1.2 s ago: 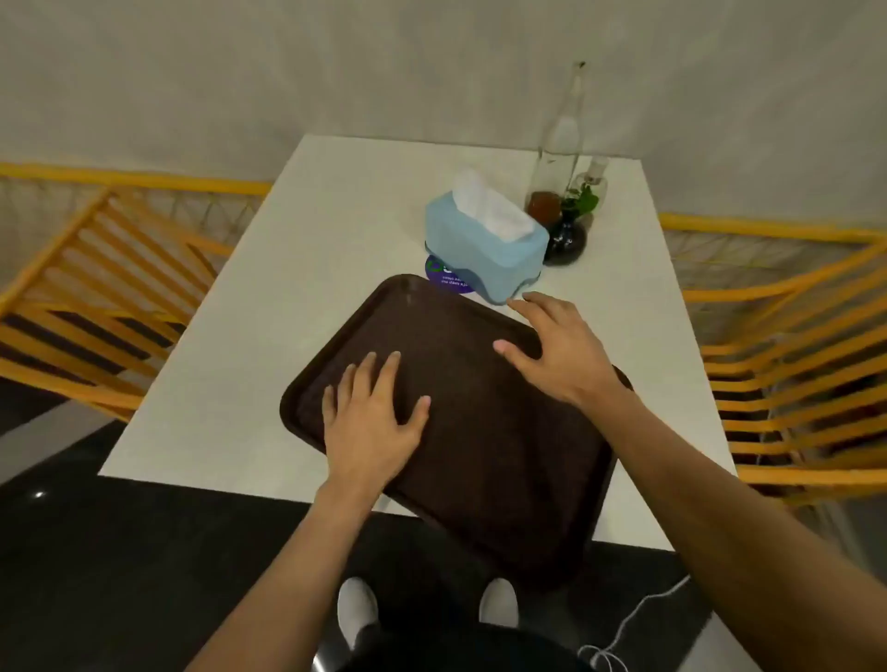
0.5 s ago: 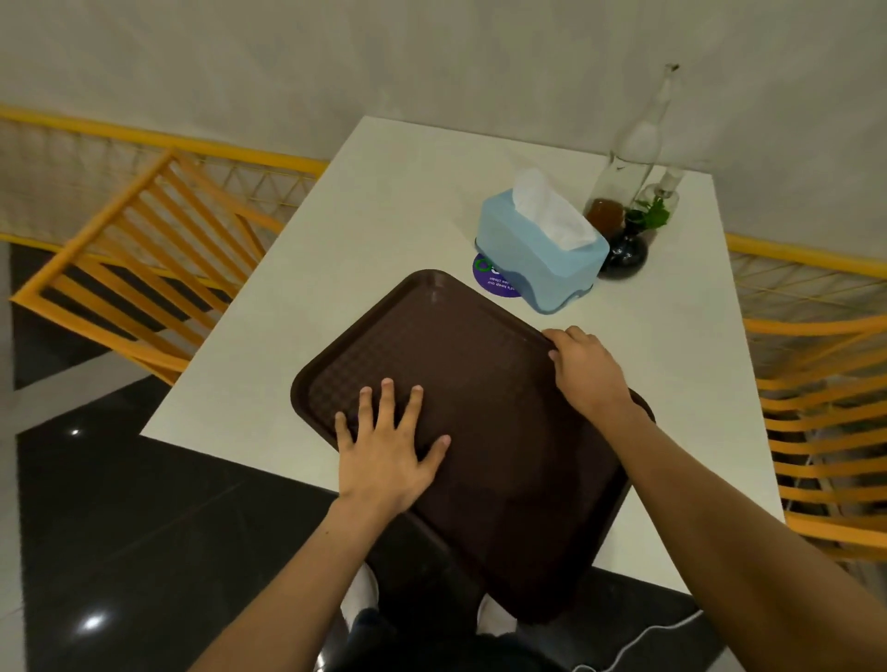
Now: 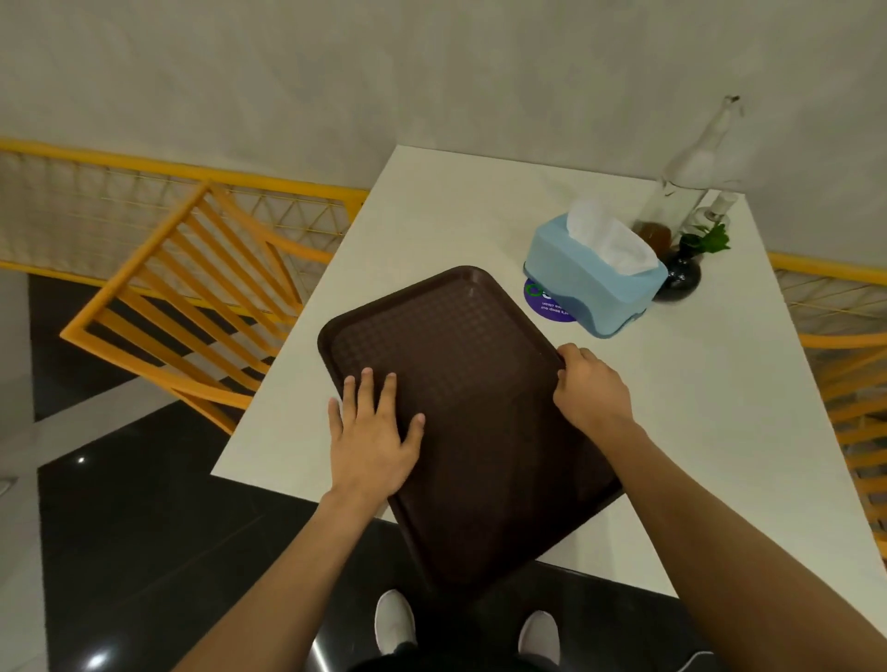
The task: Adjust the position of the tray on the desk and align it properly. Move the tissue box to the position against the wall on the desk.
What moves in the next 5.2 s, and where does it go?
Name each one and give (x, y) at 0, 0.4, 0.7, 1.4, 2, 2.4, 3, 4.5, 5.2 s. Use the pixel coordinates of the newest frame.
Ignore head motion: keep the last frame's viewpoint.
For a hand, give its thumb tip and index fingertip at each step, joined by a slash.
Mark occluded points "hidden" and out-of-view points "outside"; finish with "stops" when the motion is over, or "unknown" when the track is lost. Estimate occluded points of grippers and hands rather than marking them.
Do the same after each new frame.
dark brown plastic tray: (471, 416) (451, 406) (440, 388) (421, 355) (421, 316) (418, 324) (407, 335) (403, 317) (403, 317)
light blue tissue box: (595, 273) (595, 273) (595, 273) (595, 273) (595, 273) (595, 273) (595, 273) (596, 271) (581, 255)
left hand: (419, 410)/(388, 371) (371, 400)/(355, 366) (358, 368)/(353, 335) (325, 322)/(322, 291) (335, 282)/(336, 256) (330, 291)/(330, 264) (322, 299)/(321, 271) (580, 269)/(546, 204) (563, 249)/(551, 201)
right hand: (560, 374)/(561, 357) (534, 367)/(542, 348) (521, 369)/(540, 347) (504, 326)/(519, 307) (494, 298)/(513, 285) (500, 309)/(515, 296) (493, 318)/(511, 302) (601, 277)/(674, 249) (586, 270)/(647, 248)

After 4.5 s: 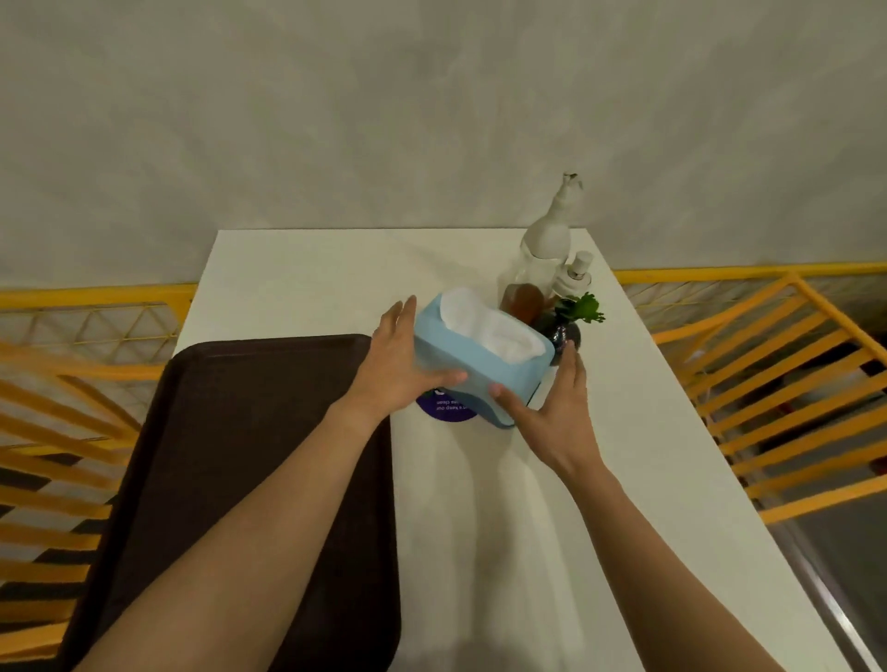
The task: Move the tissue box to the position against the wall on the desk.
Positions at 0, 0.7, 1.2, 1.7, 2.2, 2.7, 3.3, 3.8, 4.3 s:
light blue tissue box: (482, 356) (462, 333) (432, 302) (357, 284) (281, 278) (266, 256) (264, 236) stops
left hand: (469, 376)/(412, 299) (443, 345)/(416, 287) (414, 310)/(379, 261) (343, 293)/(302, 264) (251, 291)/(218, 266) (217, 262)/(199, 243) (216, 241)/(200, 221) (213, 232)/(198, 215) (214, 233)/(201, 219)
right hand: (493, 384)/(555, 333) (474, 366)/(526, 325) (444, 324)/(491, 288) (379, 298)/(408, 254) (298, 284)/(318, 242) (280, 259)/(305, 232) (276, 235)/(300, 214) (277, 227)/(298, 206) (280, 229)/(302, 208)

